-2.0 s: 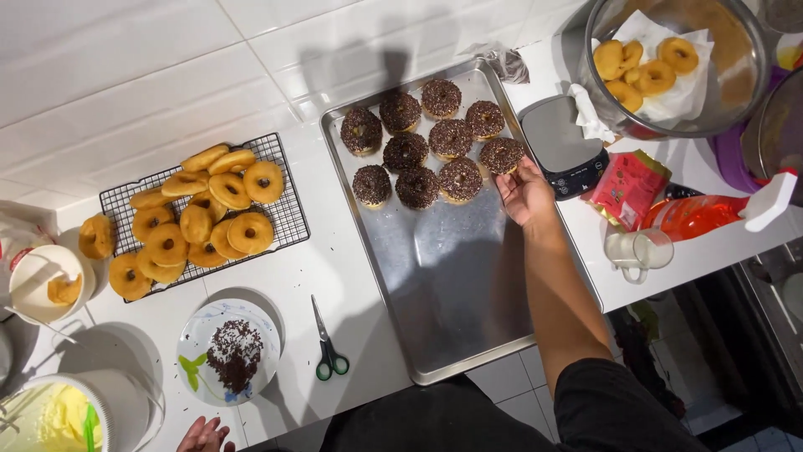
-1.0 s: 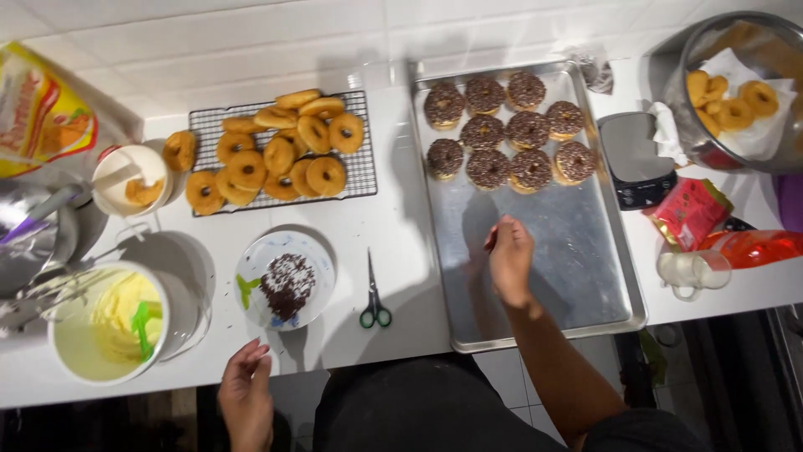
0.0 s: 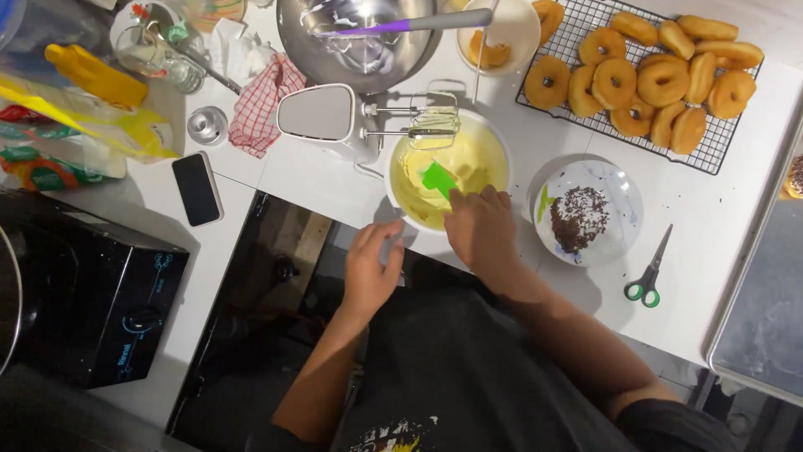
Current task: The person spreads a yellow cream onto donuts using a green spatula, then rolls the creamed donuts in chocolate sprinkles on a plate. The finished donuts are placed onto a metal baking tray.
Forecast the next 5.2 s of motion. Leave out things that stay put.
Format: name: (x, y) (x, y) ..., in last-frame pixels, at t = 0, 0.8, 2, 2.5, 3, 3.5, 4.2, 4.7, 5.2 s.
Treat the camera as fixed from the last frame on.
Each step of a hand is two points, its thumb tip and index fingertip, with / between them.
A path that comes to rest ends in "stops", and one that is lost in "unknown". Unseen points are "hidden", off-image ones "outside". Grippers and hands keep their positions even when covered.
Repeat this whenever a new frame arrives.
golden ring donut: (689, 129) (689, 129) (689, 129) (690, 133) (737, 155) (462, 207) (318, 208) (336, 198) (343, 191)
green spatula: (442, 182) (442, 182) (442, 182) (442, 182) (442, 182) (442, 182) (444, 188) (458, 198) (461, 202)
floral plate of chocolate sprinkles: (586, 212) (586, 212) (597, 222) (609, 228) stops
left hand: (399, 242)/(402, 228) (322, 247)/(314, 232) (345, 239)/(339, 224) (333, 248)/(323, 232) (319, 251)/(301, 219) (412, 193)/(447, 185) (288, 182)/(329, 184) (305, 171)/(349, 173) (311, 162)/(359, 164)
right hand: (449, 217)/(454, 200) (735, 180)/(751, 167) (636, 237)/(638, 240) (667, 150)/(702, 135) (776, 171)/(753, 161) (484, 223)/(473, 202) (464, 207)/(462, 202) (465, 221)/(469, 237) (491, 208)/(485, 207)

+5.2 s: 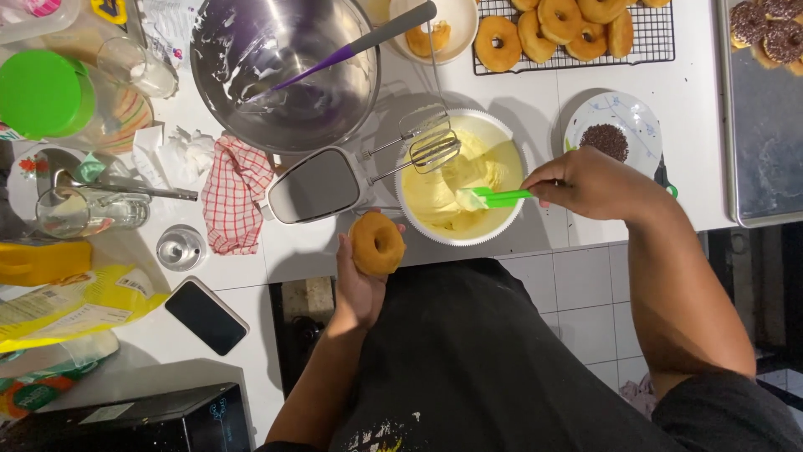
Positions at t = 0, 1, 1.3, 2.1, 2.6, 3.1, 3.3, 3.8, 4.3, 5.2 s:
golden ring donut: (376, 244) (489, 201) (498, 207) (503, 193) (496, 182) (508, 188) (528, 206) (551, 247) (406, 206) (491, 190)
green spatula: (499, 197) (594, 210) (619, 196) (588, 236) (597, 233) (621, 219) (663, 202) (676, 201) (493, 168) (564, 238)
left hand: (336, 235)/(377, 209) (453, 156)/(526, 166) (464, 158)/(547, 178) (455, 177)/(528, 146) (445, 161)/(509, 137) (461, 153)/(528, 140) (492, 147)/(576, 168) (527, 167)/(541, 245) (364, 179)/(400, 179) (459, 196)/(491, 159)
right hand: (537, 190)/(525, 190) (641, 239)/(645, 233) (669, 229)/(675, 229) (636, 264)/(645, 257) (639, 265)/(642, 258) (663, 257)/(665, 248) (705, 244)/(712, 233) (758, 236)/(759, 224) (531, 181)/(528, 189) (634, 265)/(623, 246)

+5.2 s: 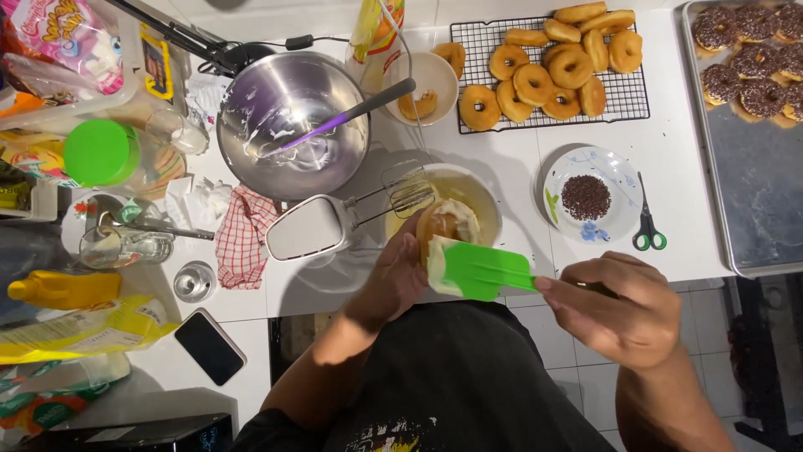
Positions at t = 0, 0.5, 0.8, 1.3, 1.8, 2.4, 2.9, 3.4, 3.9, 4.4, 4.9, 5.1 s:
golden ring donut: (447, 231) (455, 253) (447, 254) (454, 245) (436, 214) (411, 221) (341, 227) (379, 225) (435, 230) (436, 245) (422, 237) (430, 236)
green spatula: (504, 274) (526, 259) (518, 252) (519, 270) (505, 264) (483, 268) (455, 235) (514, 257) (528, 267) (536, 263) (528, 276) (531, 301)
left hand: (411, 236)/(446, 205) (432, 259)/(461, 217) (433, 277)/(446, 211) (437, 274)/(446, 204) (418, 235)/(424, 194) (374, 237)/(377, 188) (308, 252)/(309, 207) (359, 251)/(358, 203) (409, 262)/(407, 195) (425, 295)/(404, 213) (389, 265)/(394, 196) (411, 278)/(402, 202)
right hand: (558, 298)/(548, 280) (570, 285)/(574, 275) (569, 281)/(564, 271) (566, 294)/(575, 294) (549, 289)/(553, 286) (527, 296)/(513, 290) (477, 244)/(482, 253) (570, 282)/(565, 264) (572, 294)/(577, 293) (588, 288)/(587, 285) (562, 310)/(567, 300) (567, 333)/(573, 321)

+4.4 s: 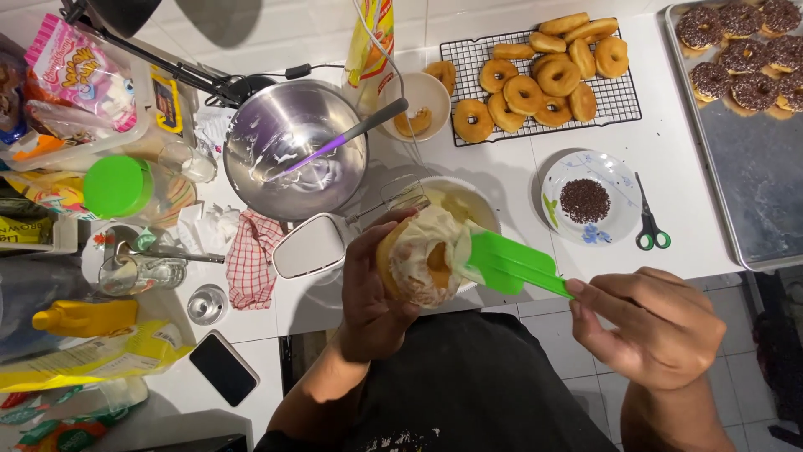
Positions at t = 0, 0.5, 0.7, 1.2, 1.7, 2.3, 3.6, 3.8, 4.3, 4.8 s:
golden ring donut: (424, 257) (414, 250) (418, 249) (427, 261) (389, 263) (253, 283) (403, 258) (406, 262) (397, 250) (390, 260)
green spatula: (524, 270) (520, 282) (524, 306) (509, 308) (561, 289) (462, 248) (502, 282) (529, 249) (514, 280) (509, 265)
left hand: (415, 305)/(393, 229) (382, 279)/(386, 214) (401, 289)/(391, 218) (450, 299)/(384, 265) (422, 296)/(341, 274) (262, 312)/(209, 284) (437, 298)/(356, 267) (440, 293)/(358, 273) (426, 300)/(343, 256) (393, 311)/(349, 241)
right hand: (575, 292)/(575, 289) (554, 314)/(558, 305) (560, 337)/(565, 325) (557, 340)/(559, 336) (599, 321)/(605, 318) (487, 258)/(493, 268) (540, 315)/(546, 304) (568, 293)/(580, 288) (552, 310)/(561, 299) (540, 297)/(546, 289)

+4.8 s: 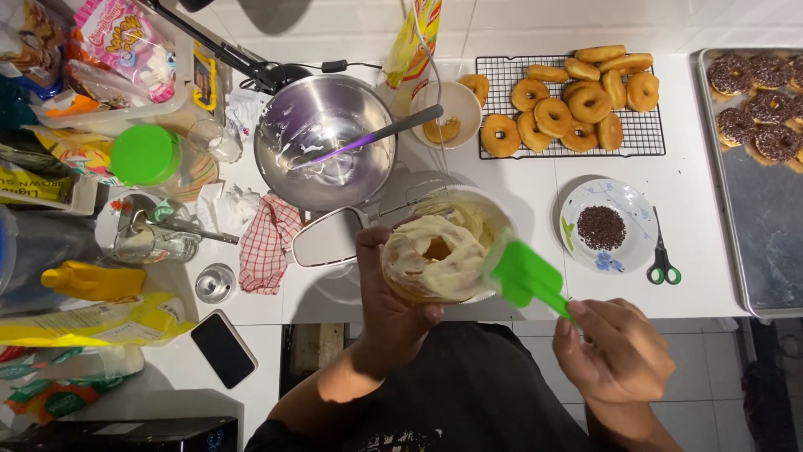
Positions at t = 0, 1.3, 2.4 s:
golden ring donut: (433, 260) (235, 408) (416, 259)
green spatula: (534, 280) (480, 267) (531, 292)
left hand: (435, 310)/(391, 237) outside/(211, 389) (404, 292)/(399, 226)
right hand: (569, 315)/(575, 308) (503, 256)/(510, 235) (578, 313)/(569, 304)

